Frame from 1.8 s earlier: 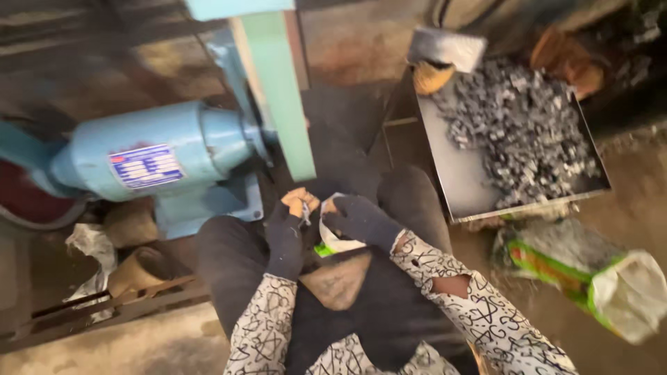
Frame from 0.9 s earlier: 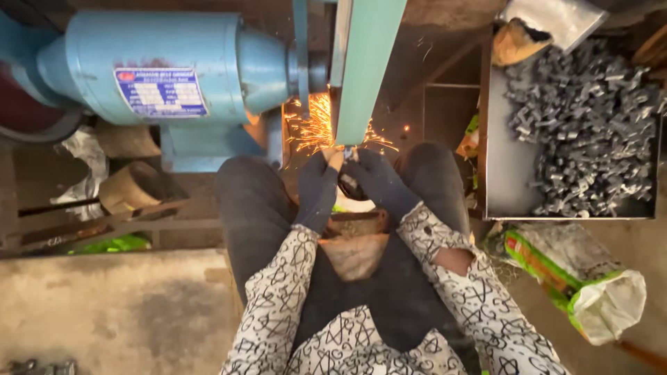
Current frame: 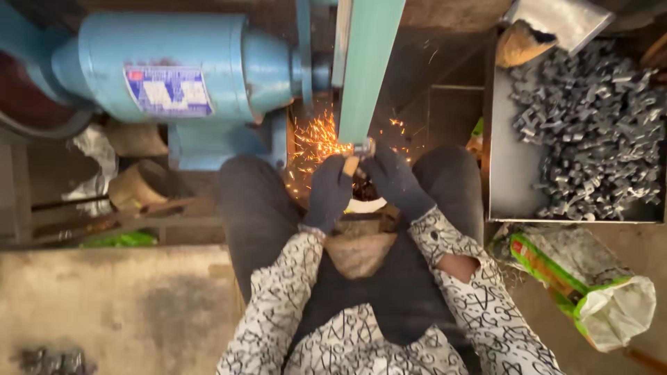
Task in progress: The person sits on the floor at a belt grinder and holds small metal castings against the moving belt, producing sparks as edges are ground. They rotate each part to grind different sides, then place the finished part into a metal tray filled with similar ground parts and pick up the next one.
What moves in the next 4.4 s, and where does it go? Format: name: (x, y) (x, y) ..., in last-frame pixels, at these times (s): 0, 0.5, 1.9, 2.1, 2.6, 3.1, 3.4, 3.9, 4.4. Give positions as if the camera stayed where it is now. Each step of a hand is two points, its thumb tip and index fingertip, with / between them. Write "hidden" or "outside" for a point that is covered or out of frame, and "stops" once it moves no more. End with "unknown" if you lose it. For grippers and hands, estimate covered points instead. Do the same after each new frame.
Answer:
small metal casting: hidden hidden hidden hidden hidden (423, 139) (344, 168) (345, 171) (353, 152)
left hand: (348, 164)/(348, 159) (345, 154)/(349, 148) (349, 152)/(348, 152) (355, 157)/(356, 153) (366, 186)/(364, 180) (372, 165)/(381, 180) (327, 153)/(335, 147) (344, 165)/(350, 155) (343, 155)/(349, 153)
right hand: (366, 164)/(362, 154) (361, 161)/(354, 166) (362, 148)/(358, 154) (371, 152)/(365, 152) (437, 146)/(442, 133) (439, 137)/(426, 140) (349, 181)/(359, 167) (342, 185)/(340, 190) (351, 166)/(354, 168)

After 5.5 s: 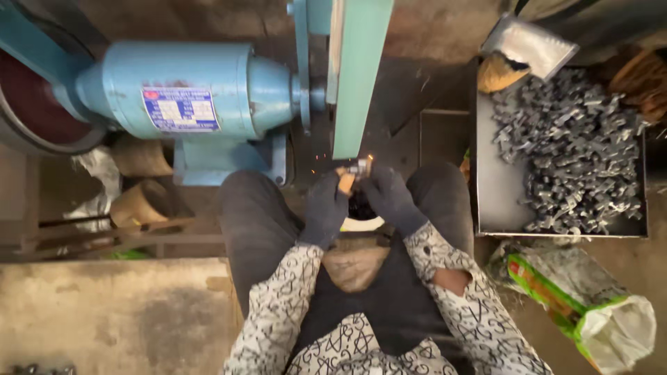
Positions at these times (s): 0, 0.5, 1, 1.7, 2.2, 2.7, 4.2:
small metal casting: (356, 168) (348, 179) (348, 165) (361, 176) (352, 169) (363, 163) hidden
left hand: (342, 184)/(344, 168) (349, 185)/(348, 170) (338, 169)/(340, 164) (349, 180)/(356, 173) (341, 176)/(337, 166) (349, 169)/(351, 169) (333, 180)/(342, 177)
right hand: (362, 179)/(361, 177) (352, 190)/(348, 173) (354, 172)/(350, 173) (369, 179)/(367, 171) (359, 175)/(352, 179) (371, 164)/(361, 167) (344, 204)/(341, 208)

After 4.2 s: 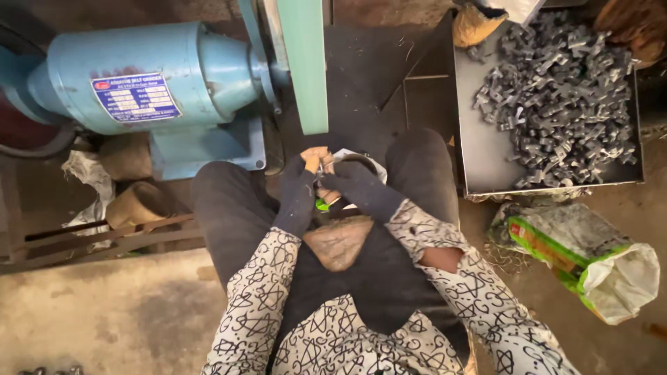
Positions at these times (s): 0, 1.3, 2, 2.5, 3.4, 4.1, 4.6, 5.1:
small metal casting: (320, 173) (333, 145) (328, 144) (345, 144) (334, 141) hidden hidden hidden
left hand: (312, 157)/(322, 153) (324, 152)/(323, 155) (320, 146)/(325, 140) (332, 149)/(329, 151) (322, 150)/(320, 147) (362, 189)/(351, 177) (356, 167)/(359, 165) (316, 154)/(326, 150)
right hand: (325, 180)/(323, 185) (334, 154)/(330, 151) (335, 150)/(331, 154) (350, 149)/(345, 148) (336, 143)/(339, 147) (453, 84)/(475, 66) (428, 95)/(436, 90) (321, 179)/(321, 185)

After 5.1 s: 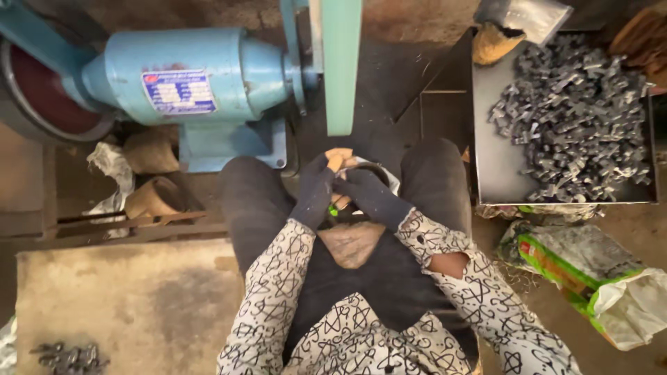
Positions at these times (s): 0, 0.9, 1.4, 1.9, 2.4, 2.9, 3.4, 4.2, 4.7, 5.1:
small metal casting: (340, 173) (348, 151) (349, 151) (354, 147) (347, 147) (362, 147) (353, 152) (360, 142) hidden hidden
left hand: (335, 156)/(345, 154) (339, 155)/(344, 150) (340, 157)/(342, 150) (346, 160)/(345, 154) (337, 149)/(343, 143) (352, 153)/(351, 148) (340, 158)/(337, 148) (348, 150)/(347, 151) (376, 192)/(369, 186) (349, 149)/(368, 156)
right hand: (339, 181)/(338, 187) (350, 162)/(347, 160) (351, 165)/(350, 162) (358, 155)/(355, 149) (353, 152)/(349, 154) (371, 155)/(366, 152) (354, 157)/(350, 158) (364, 143)/(360, 142) (487, 112)/(502, 103) (414, 125)/(413, 118)

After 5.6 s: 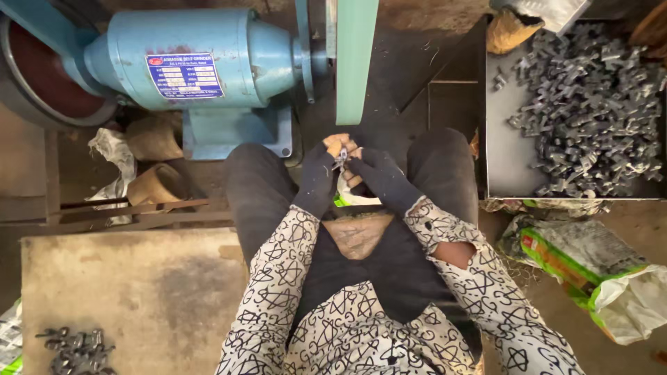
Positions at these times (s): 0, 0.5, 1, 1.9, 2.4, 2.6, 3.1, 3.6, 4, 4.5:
small metal casting: (343, 157) (354, 140) (356, 141) (356, 141) (362, 137) (371, 137) (364, 148) (358, 135) (366, 128) hidden
left hand: (336, 143)/(345, 139) (343, 143)/(348, 137) (347, 150)/(351, 143) (349, 150)/(354, 143) (348, 139)/(355, 143) (355, 141)/(355, 140) (350, 149)/(352, 144) (349, 138)/(352, 138) (354, 137)/(357, 139) (386, 181)/(377, 175)
right hand: (348, 165)/(345, 172) (353, 152)/(353, 157) (358, 156)/(357, 150) (361, 152)/(352, 150) (367, 143)/(367, 146) (375, 146)/(371, 144) (369, 158)/(373, 146) (362, 134)/(366, 139) (371, 126)/(367, 129) (505, 72)/(520, 66)

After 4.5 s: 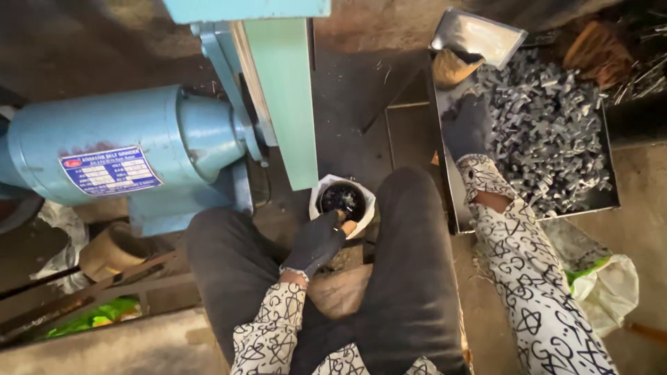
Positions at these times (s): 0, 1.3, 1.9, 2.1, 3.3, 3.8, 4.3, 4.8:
small metal casting: hidden (311, 194) (314, 194) (318, 191) (316, 186) (328, 199) (316, 183) (323, 179)
left hand: (353, 225)/(343, 218) (302, 194)/(307, 187) (306, 201)/(314, 196) (308, 196)/(307, 190) (306, 190)/(310, 185) (315, 194)/(320, 190) (309, 188)/(313, 187) (314, 188)/(316, 187)
right hand: (451, 101)/(465, 94) (312, 205)/(307, 208) (320, 210)/(319, 205) (321, 199)/(320, 199) (325, 192)/(325, 188) (337, 202)/(336, 183) (322, 184)/(325, 186) (327, 178)/(322, 179)

